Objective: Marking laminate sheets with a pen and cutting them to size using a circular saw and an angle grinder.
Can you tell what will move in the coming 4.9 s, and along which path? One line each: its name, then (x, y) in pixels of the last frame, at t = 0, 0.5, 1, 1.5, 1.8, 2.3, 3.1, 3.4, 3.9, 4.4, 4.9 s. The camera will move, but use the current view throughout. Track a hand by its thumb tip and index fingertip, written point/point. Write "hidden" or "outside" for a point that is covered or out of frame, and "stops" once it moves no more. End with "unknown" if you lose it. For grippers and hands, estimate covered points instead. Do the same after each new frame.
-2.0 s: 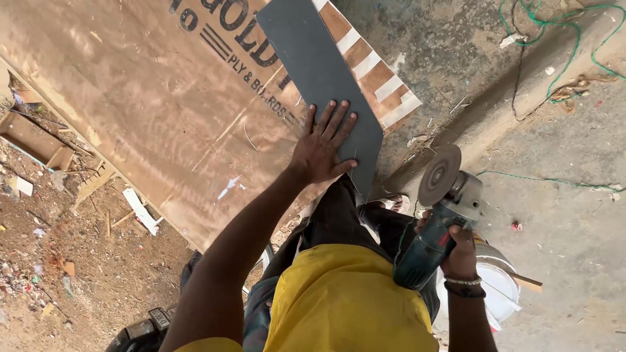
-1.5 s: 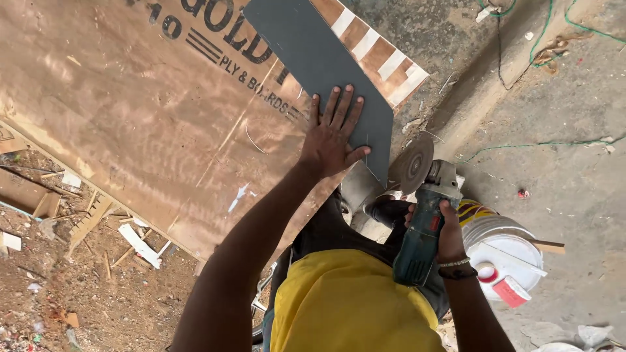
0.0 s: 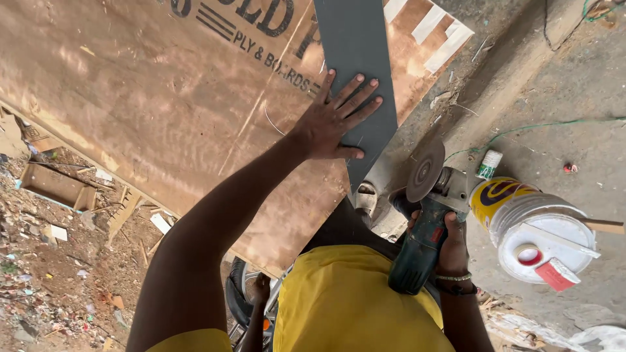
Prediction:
teal angle grinder: (428, 219) (383, 224) (388, 233) (384, 228) (376, 224) (374, 226) (379, 212) (374, 214) (361, 233) (352, 244) (343, 254)
dark grey laminate strip: (356, 61) (360, 70) (368, 91) (362, 89) (360, 85) (360, 87) (364, 86) (364, 85) (361, 92) stops
left hand: (365, 162)/(381, 104) (362, 162)/(378, 105) (361, 163)/(384, 118) (365, 158)/(379, 106) (359, 161)/(379, 120) (357, 167)/(379, 122) stops
right hand: (453, 211)/(423, 208) (405, 222)/(386, 208) (410, 233)/(385, 221) (406, 228)/(382, 217) (399, 219)/(375, 206) (395, 220)/(377, 208) (400, 205)/(382, 193) (395, 205)/(378, 192) (378, 224)/(363, 214) (367, 235)/(351, 227) (357, 245)/(341, 236)

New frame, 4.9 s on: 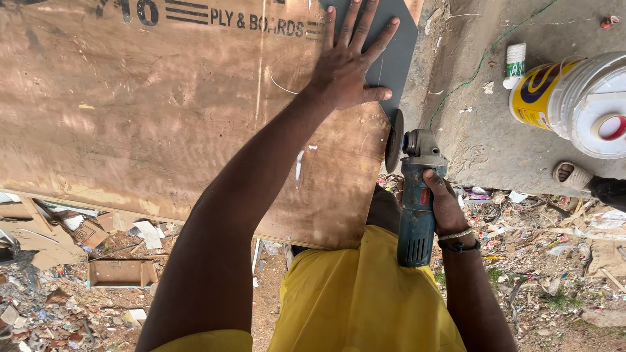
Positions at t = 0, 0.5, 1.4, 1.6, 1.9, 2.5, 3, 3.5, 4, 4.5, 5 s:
teal angle grinder: (418, 190) (423, 186) (428, 185) (435, 161) (437, 142) (435, 126) (425, 158) (419, 177) (413, 193) (441, 165) (443, 129)
dark grey laminate strip: (364, 6) (365, 3) outside outside outside outside (365, 7) (367, 14) (370, 20) (365, 2) outside
left hand: (389, 97)/(395, 22) (383, 102)/(397, 17) (379, 106)/(396, 19) (379, 111)/(396, 21) (383, 110)/(397, 22) (385, 107)/(399, 20) (385, 109)/(397, 22) (385, 103)/(396, 21) (384, 105)/(396, 22) (392, 111)/(397, 29) (386, 97)/(395, 10)
right hand: (430, 171)/(407, 175) (436, 168)/(412, 172) (446, 170)/(420, 171) (455, 144)/(428, 147) (458, 122)/(430, 126) (455, 102)/(427, 108) (442, 138)/(417, 142) (433, 158)/(410, 163) (424, 172)/(402, 177) (462, 148)/(434, 149) (464, 109)/(434, 116)

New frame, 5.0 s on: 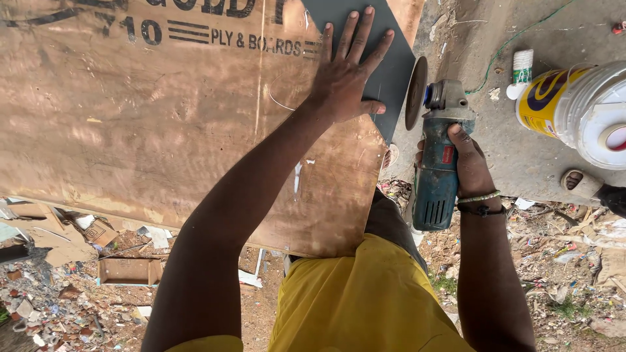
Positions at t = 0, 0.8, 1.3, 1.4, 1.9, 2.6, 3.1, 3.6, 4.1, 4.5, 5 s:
teal angle grinder: (438, 147) (431, 148) (436, 155) (439, 156) (433, 152) (427, 172) (426, 184) (425, 197) (423, 196) (421, 205) (429, 187)
dark grey laminate strip: (358, 16) (357, 25) (357, 26) (359, 21) (357, 23) (361, 30) stops
left hand: (383, 113)/(390, 30) (389, 120)/(385, 40) (397, 105)/(375, 40) (391, 97)/(367, 38) (391, 102)/(383, 42) (396, 103)/(385, 45) (393, 101)/(382, 46) (397, 100)/(385, 45) (392, 120)/(384, 45) (394, 119)/(384, 47) (389, 133)/(383, 52)
right hand: (458, 128)/(430, 132) (451, 128)/(425, 129) (456, 139)/(429, 138) (459, 138)/(432, 137) (451, 134)/(424, 136) (441, 152)/(417, 156) (437, 165)/(414, 168) (434, 179)/(413, 182) (434, 178)/(412, 179) (430, 187)/(409, 188) (446, 168)/(420, 170)

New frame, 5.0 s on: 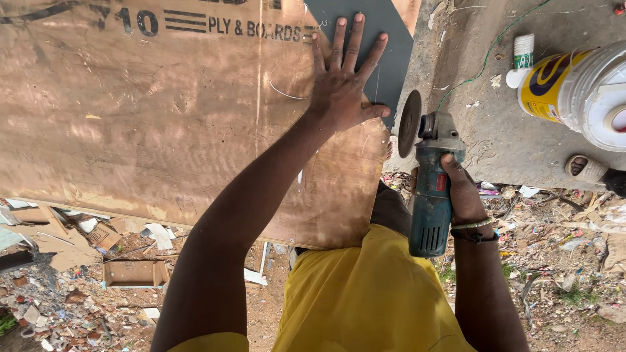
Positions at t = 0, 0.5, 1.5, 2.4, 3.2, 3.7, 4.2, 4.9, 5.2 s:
teal angle grinder: (432, 175) (436, 126) (426, 165) (417, 187) (440, 153) (431, 172) (429, 189) stops
left hand: (390, 122)/(382, 39) (394, 118)/(384, 40) (391, 115)/(387, 37) (389, 112)/(383, 37) (393, 103)/(391, 28) (394, 102)/(391, 28) (392, 100)/(388, 28) (392, 108)/(389, 27) (393, 108)/(389, 29)
right hand: (449, 156)/(423, 159) (456, 103)/(427, 111) (439, 145)/(416, 148) (425, 170)/(405, 172) (460, 134)/(432, 137) (445, 151)/(420, 154) (439, 171)/(417, 171) stops

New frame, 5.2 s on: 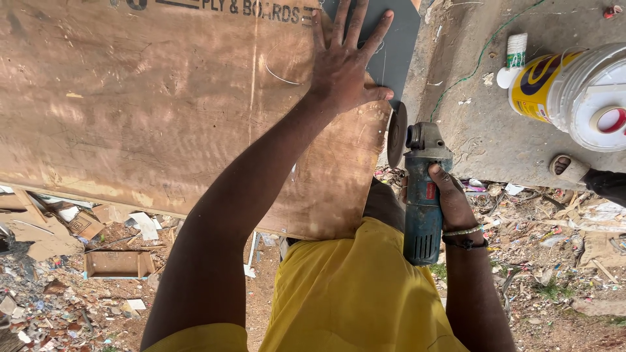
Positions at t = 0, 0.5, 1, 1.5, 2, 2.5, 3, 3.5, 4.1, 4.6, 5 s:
teal angle grinder: (424, 185) (435, 186) (570, 181) (603, 160) (589, 158) (561, 180) (523, 181) (505, 148) (465, 169) (416, 171) (430, 133)
dark grey laminate strip: (370, 4) outside outside (373, 15) (372, 10) outside outside outside outside outside outside
left hand: (391, 99)/(391, 15) (392, 101)/(393, 14) (390, 100)/(388, 11) (391, 97)/(387, 10) (389, 94)/(382, 6) (375, 92)/(371, 12) (371, 85)/(392, 67) (374, 93)/(365, 14) (379, 104)/(378, 20) (378, 99)/outside (370, 109)/outside
right hand: (436, 166)/(412, 166) (452, 171)/(428, 168) (607, 208)/(560, 180) outside/(599, 152) outside/(580, 144) (614, 161)/(560, 151) (566, 154)/(529, 145) (531, 134)/(502, 128) (493, 154)/(462, 145) (442, 147)/(417, 146) (456, 106)/(425, 111)

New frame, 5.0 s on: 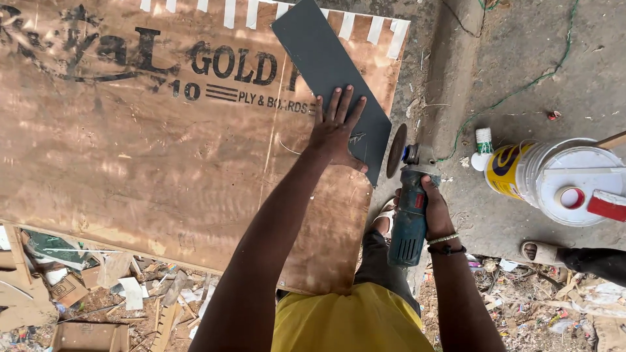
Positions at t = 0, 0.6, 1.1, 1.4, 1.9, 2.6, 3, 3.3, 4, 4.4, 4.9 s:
teal angle grinder: (410, 198) (407, 194) (403, 205) (400, 222) (412, 188) (406, 208) (401, 219) (396, 229) (393, 247) stops
dark grey laminate strip: (335, 80) (340, 80) (341, 85) (342, 86) (343, 87) (346, 90) (347, 91) (347, 95) (355, 101) stops
right hand: (427, 176)/(405, 181) (422, 171)/(401, 176) (419, 185)/(398, 190) (414, 203)/(394, 208) (427, 166)/(407, 172) (419, 187)/(400, 193) (414, 200)/(397, 205) (410, 211)/(391, 217) (404, 228)/(388, 232) stops

